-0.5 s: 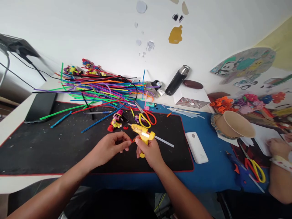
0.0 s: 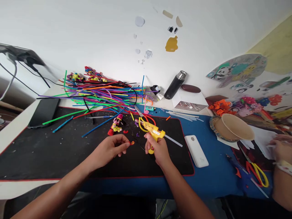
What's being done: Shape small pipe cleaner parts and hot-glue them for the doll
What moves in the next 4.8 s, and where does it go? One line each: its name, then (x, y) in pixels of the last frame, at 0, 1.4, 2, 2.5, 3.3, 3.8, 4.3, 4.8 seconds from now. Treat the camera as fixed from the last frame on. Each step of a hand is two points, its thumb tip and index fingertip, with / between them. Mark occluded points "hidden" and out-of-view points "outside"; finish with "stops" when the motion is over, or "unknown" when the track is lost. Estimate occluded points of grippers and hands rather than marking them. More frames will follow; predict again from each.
orange and red pipe cleaner loop: (132, 143) (129, 139) (127, 142) (125, 142) (121, 152) (122, 151) (123, 152) (124, 147)
left hand: (134, 143)/(128, 148) (127, 141)/(124, 144) (125, 143)/(124, 146) (125, 144)/(124, 141) (119, 150)/(120, 152) (118, 155)/(123, 155) (118, 153)/(121, 155) (125, 140)/(124, 142)

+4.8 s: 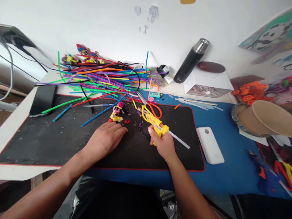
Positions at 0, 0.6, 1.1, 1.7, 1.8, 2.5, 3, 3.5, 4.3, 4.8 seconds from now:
yellow hot glue gun: (157, 125) (157, 126) (156, 126) (155, 126) (155, 126) (155, 127) (155, 125) (181, 107) (166, 118) (165, 119)
orange and red pipe cleaner loop: (124, 139) (126, 132) stops
left hand: (125, 131)/(126, 132) (128, 125)/(129, 125) (133, 123)/(133, 126) (127, 116)/(127, 117) (126, 116)/(125, 118) (130, 124)/(127, 127) (133, 125)/(130, 129) (150, 118)/(148, 123) (145, 127)/(144, 131) (133, 131)/(134, 134)
right hand: (149, 129)/(149, 132) (149, 129)/(148, 132) (148, 129)/(147, 132) (148, 130)/(147, 132) (148, 130)/(147, 132) (148, 130)/(147, 131) (148, 129)/(147, 131) (169, 108)/(168, 112) (158, 119)/(156, 123) (157, 121)/(156, 124)

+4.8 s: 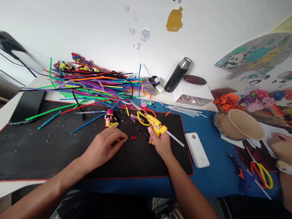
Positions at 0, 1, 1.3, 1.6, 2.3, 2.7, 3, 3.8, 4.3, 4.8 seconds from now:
yellow hot glue gun: (156, 125) (148, 142) (149, 142) (148, 142) (148, 142) (148, 142) (148, 141) (148, 141) (148, 141) (149, 139)
left hand: (125, 137)/(126, 140) (113, 136)/(113, 138) (113, 136)/(113, 138) (113, 136)/(114, 138) (114, 136)/(114, 138) (118, 146)/(122, 146) (129, 153)/(134, 154) (130, 153)/(133, 153) (131, 153)/(133, 154) (134, 156)/(134, 156)
right hand: (149, 127)/(148, 131) (144, 147)/(150, 153) (144, 147)/(151, 154) (144, 145)/(148, 151) (143, 145)/(145, 149) (143, 145)/(145, 150) (143, 145)/(145, 150) (143, 145)/(146, 150) (143, 145)/(147, 150) (144, 144)/(151, 152)

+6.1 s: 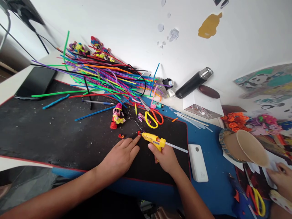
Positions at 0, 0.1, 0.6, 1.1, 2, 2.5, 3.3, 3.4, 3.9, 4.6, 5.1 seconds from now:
right hand: (148, 144)/(155, 158) (148, 144)/(155, 158) (148, 143)/(155, 157) (148, 143)/(155, 157) (148, 143)/(154, 157) (146, 143)/(150, 154) (148, 142)/(154, 157) (148, 142)/(155, 157) (147, 142)/(154, 157) (147, 142)/(154, 157) (147, 143)/(150, 156)

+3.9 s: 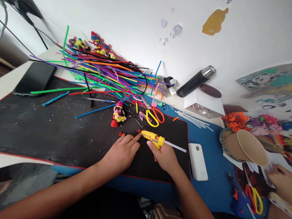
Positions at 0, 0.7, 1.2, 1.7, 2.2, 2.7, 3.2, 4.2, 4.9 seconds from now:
yellow hot glue gun: (153, 138) (154, 138) (154, 139) (154, 138) (154, 138) (154, 139) (154, 138) (154, 136) (160, 128)
right hand: (148, 141)/(154, 156) (148, 141)/(155, 155) (148, 142)/(150, 154) (147, 140)/(150, 153) (149, 141)/(155, 155) (149, 141)/(154, 155) (148, 140)/(154, 154) (147, 139)/(153, 152) (154, 129)/(151, 137)

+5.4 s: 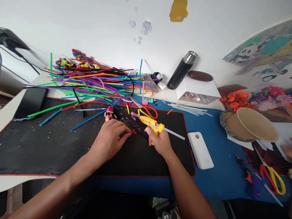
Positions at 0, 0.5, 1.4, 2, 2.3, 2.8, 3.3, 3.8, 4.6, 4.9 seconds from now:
yellow hot glue gun: (153, 125) (151, 126) (150, 127) (149, 127) stops
orange and red pipe cleaner loop: (131, 132) (134, 131) hidden hidden hidden hidden hidden (135, 134) (138, 135) (139, 134)
curved red pipe cleaner piece: (134, 131) (135, 132) (135, 132) (136, 133) (136, 133) (136, 133) (136, 134) (136, 134) (139, 135) (141, 134)
left hand: (130, 131)/(130, 134) (133, 128)/(133, 130) (134, 129)/(133, 130) (136, 133)/(133, 130) (136, 133)/(134, 131) (136, 133)/(134, 132) (135, 133)/(134, 132) (133, 133)/(133, 133) (135, 134)/(135, 135) (140, 135)/(138, 136)
right hand: (146, 127)/(147, 136) (144, 129)/(146, 137) (143, 131)/(143, 137) (143, 131)/(144, 136) (143, 131)/(145, 137) (142, 131)/(143, 135) (142, 131)/(143, 135) (141, 132)/(142, 135) (141, 134)/(141, 133) (141, 134)/(141, 134)

